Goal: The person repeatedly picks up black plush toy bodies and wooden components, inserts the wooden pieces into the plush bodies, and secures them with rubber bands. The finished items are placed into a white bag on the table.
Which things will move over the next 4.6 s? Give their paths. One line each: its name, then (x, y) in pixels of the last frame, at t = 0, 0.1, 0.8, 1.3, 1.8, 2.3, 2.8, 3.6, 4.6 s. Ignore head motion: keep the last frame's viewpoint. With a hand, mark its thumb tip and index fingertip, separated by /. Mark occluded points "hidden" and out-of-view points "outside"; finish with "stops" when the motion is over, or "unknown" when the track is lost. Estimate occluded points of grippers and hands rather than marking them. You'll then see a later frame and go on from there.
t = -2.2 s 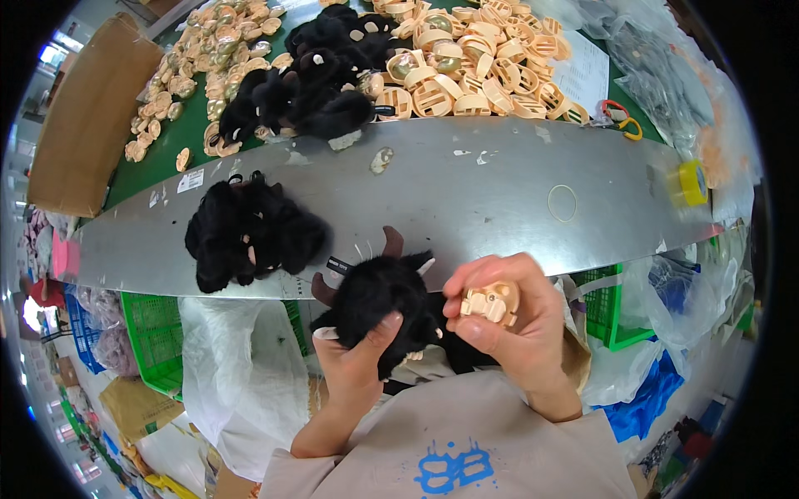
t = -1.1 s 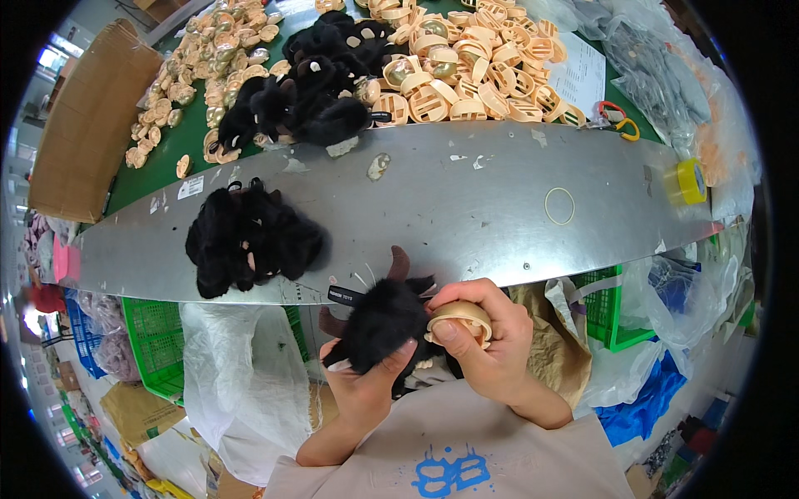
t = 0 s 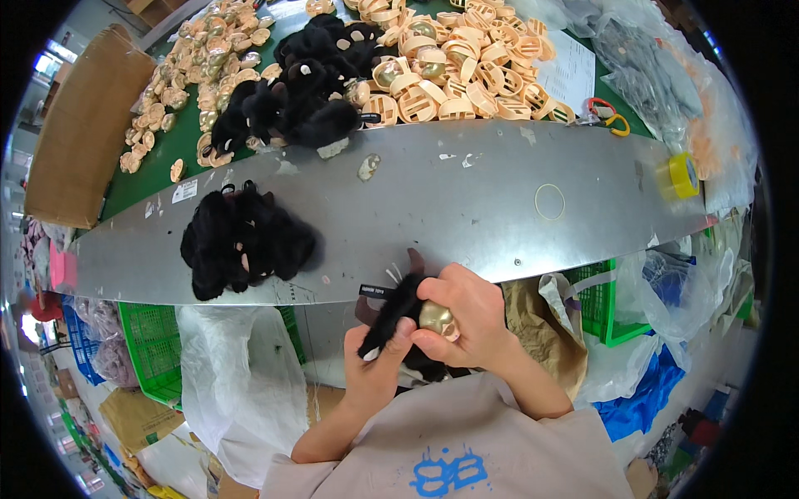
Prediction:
black plush bull toy: (399, 318) (407, 324) (421, 328) (411, 316) (409, 312) (414, 319) (415, 318) (450, 360) (470, 386)
gold and beige doll face piece: (438, 321) (458, 316) (461, 304) (459, 322) (455, 321) (452, 306) (457, 325) (449, 385) hidden
left hand: (396, 325)/(403, 328) (399, 317)/(408, 320) (427, 353)/(432, 318) (421, 333)/(419, 309) (419, 326)/(415, 306) (429, 325)/(414, 319) (441, 335)/(421, 321) (437, 391)/(433, 343) (460, 391)/(444, 376)
right hand: (410, 332)/(423, 289) (425, 334)/(436, 291) (444, 317)/(442, 284) (443, 339)/(454, 291) (435, 338)/(451, 292) (431, 311)/(449, 271) (471, 336)/(428, 280) (434, 396)/(458, 341) (471, 414)/(489, 396)

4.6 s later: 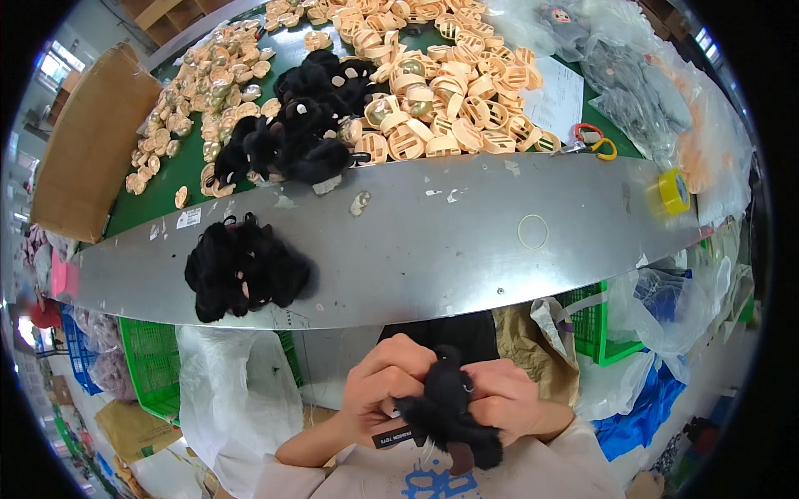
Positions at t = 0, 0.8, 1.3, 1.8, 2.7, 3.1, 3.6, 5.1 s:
black plush bull toy: (447, 405) (394, 366) (412, 370) (426, 351) (432, 353) (426, 356) (396, 305) (388, 329)
beige slotted round cap: hidden hidden hidden hidden hidden hidden (548, 142) (424, 317)
left hand: (437, 409)/(422, 396) (410, 367)/(377, 362) (402, 377)/(416, 387) (399, 348)/(412, 341) (409, 366)/(426, 329) (408, 360)/(416, 321) (391, 325)/(377, 297) (395, 338)/(383, 318)
right hand: (448, 431)/(464, 415) (413, 391)/(413, 384) (422, 364)/(412, 340) (423, 354)/(420, 315) (439, 310)/(407, 303) (423, 300)/(413, 282) (546, 150)/(541, 130) (398, 355)/(407, 288)

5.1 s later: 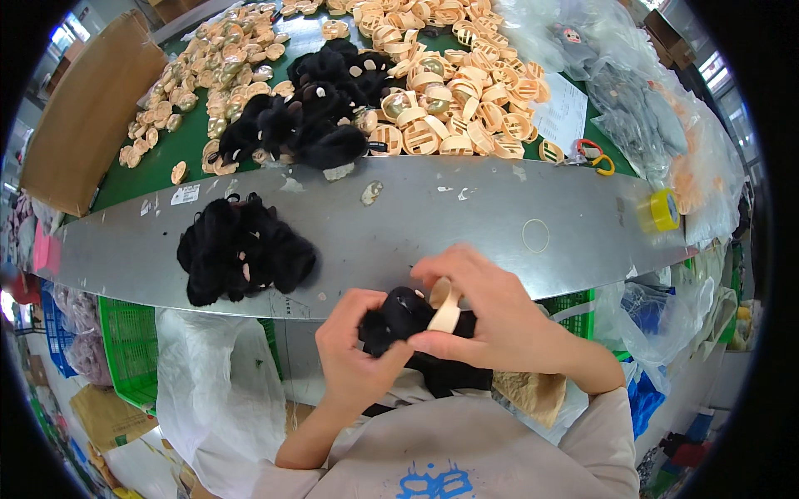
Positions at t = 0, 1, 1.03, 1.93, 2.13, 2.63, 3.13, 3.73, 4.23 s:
black plush bull toy: (399, 319) (400, 348) (401, 349) (384, 297) (401, 307) (402, 293) (400, 277) (334, 273) (243, 245)
beige slotted round cap: (444, 306) (435, 335) (436, 336) (410, 313) (422, 304) (420, 310) hidden hidden hidden
left hand: (406, 329)/(395, 308) (418, 357)/(408, 334) (419, 356)/(408, 334) (390, 303)/(374, 283) (386, 302)/(389, 294) (410, 299)/(396, 299) (408, 292)/(399, 293) (316, 275)/(302, 285) (264, 251)/(243, 218)
right hand: (418, 344)/(428, 277) (448, 344)/(399, 323) (448, 347)/(399, 323) (396, 314)/(412, 290) (406, 314)/(433, 290) (428, 267)/(419, 270) (408, 236)/(408, 256) (421, 253)/(428, 230) (486, 188)/(486, 179)

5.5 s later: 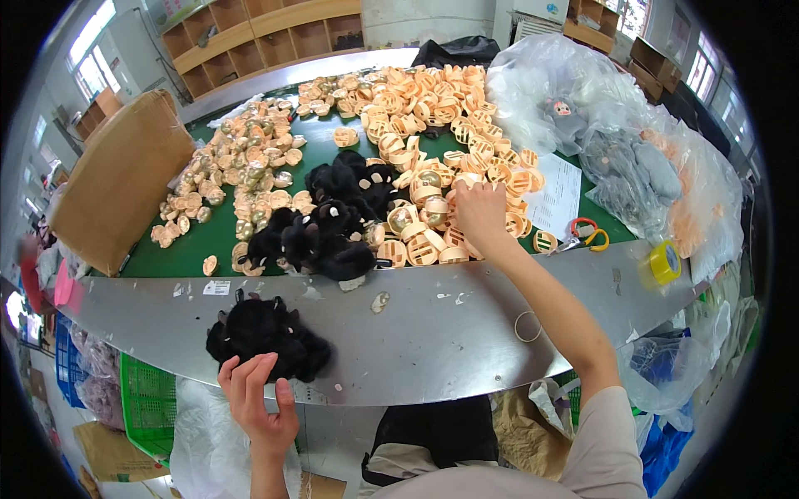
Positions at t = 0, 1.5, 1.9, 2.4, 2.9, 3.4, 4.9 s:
black plush bull toy: (272, 237) (374, 392) (405, 416) (400, 409) (394, 420) (390, 426) (386, 417)
gold and beige doll face piece: hidden (428, 387) (449, 406) (447, 410) (444, 411) (445, 414) (424, 406)
left hand: (279, 384)/(272, 361) (388, 385)/(369, 353) (405, 441)/(405, 406) (360, 413)/(386, 388) (393, 426)/(391, 385) (385, 426)/(389, 387) (396, 433)/(372, 412)
right hand: (464, 202)/(464, 194) (410, 393)/(413, 364) (428, 394)/(429, 397) (425, 400)/(432, 405) (416, 417)/(437, 420) (416, 415)/(433, 414) (404, 398)/(420, 386)

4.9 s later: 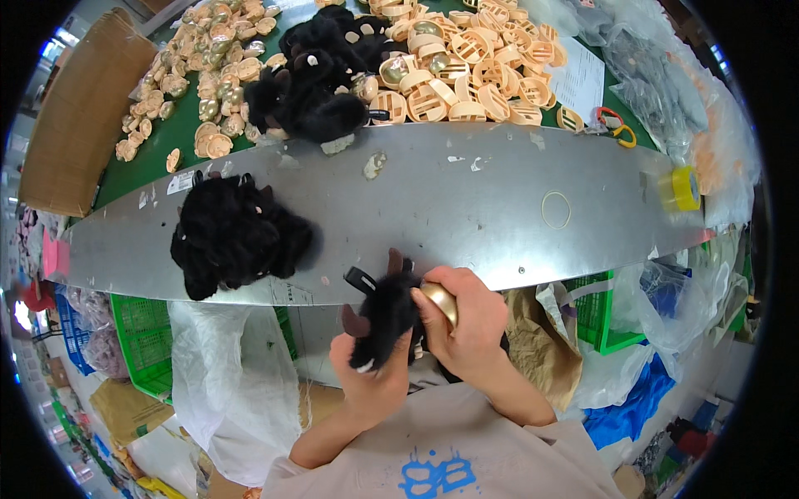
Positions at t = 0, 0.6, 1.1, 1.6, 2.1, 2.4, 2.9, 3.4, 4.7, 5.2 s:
black plush bull toy: (387, 318) (412, 322) (417, 322) (416, 327) (394, 315) (398, 315) (406, 318) (412, 327) (446, 389) (446, 367)
gold and beige doll face piece: (438, 306) (458, 318) (468, 308) (464, 308) (442, 319) (445, 314) (441, 320) (442, 346) hidden hidden
left hand: (401, 340)/(369, 313) (411, 315)/(425, 297) (411, 332)/(426, 288) (424, 353)/(420, 302) (407, 324)/(405, 298) (411, 321)/(404, 302) (424, 332)/(407, 313) (417, 347)/(407, 322) (437, 386)/(425, 370) (449, 363)/(415, 363)
right hand: (412, 294)/(433, 278) (415, 334)/(438, 280) (431, 327)/(447, 282) (446, 319)/(446, 287) (436, 329)/(433, 285) (430, 322)/(440, 278) (441, 334)/(442, 272) (468, 348)/(414, 302) (444, 414)/(466, 389) (442, 376)/(468, 358)

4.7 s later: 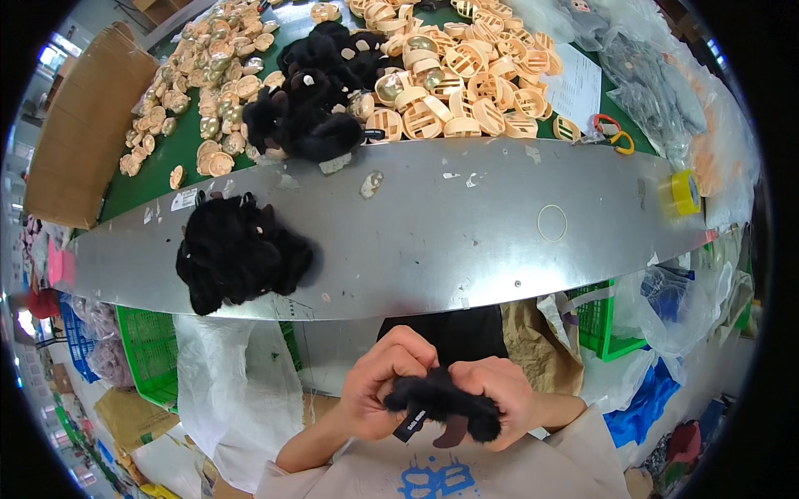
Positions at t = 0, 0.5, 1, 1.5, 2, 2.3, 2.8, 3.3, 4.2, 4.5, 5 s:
black plush bull toy: (439, 402) (439, 381) (419, 352) (432, 338) (413, 363) (419, 374) (425, 342) (409, 313) (420, 367) (410, 384) (384, 362)
beige slotted round cap: hidden hidden hidden hidden hidden hidden hidden (539, 109) (429, 363) (415, 374) (411, 358)
left hand: (431, 398)/(419, 383) (443, 376)/(408, 377) (420, 346)/(395, 352) (423, 376)/(411, 340) (449, 409)/(438, 352) (438, 402)/(421, 354) (423, 357)/(411, 313) (400, 326)/(381, 299) (408, 359)/(412, 341) (399, 377)/(403, 356) (420, 368)/(403, 344)
right hand: (438, 425)/(459, 401) (436, 389)/(459, 372) (442, 383)/(451, 354) (438, 357)/(441, 303) (437, 371)/(424, 342) (429, 386)/(424, 347) (439, 370)/(436, 316) (532, 118)/(545, 109) (456, 375)/(416, 335) (449, 386)/(406, 370) (440, 382)/(396, 359)

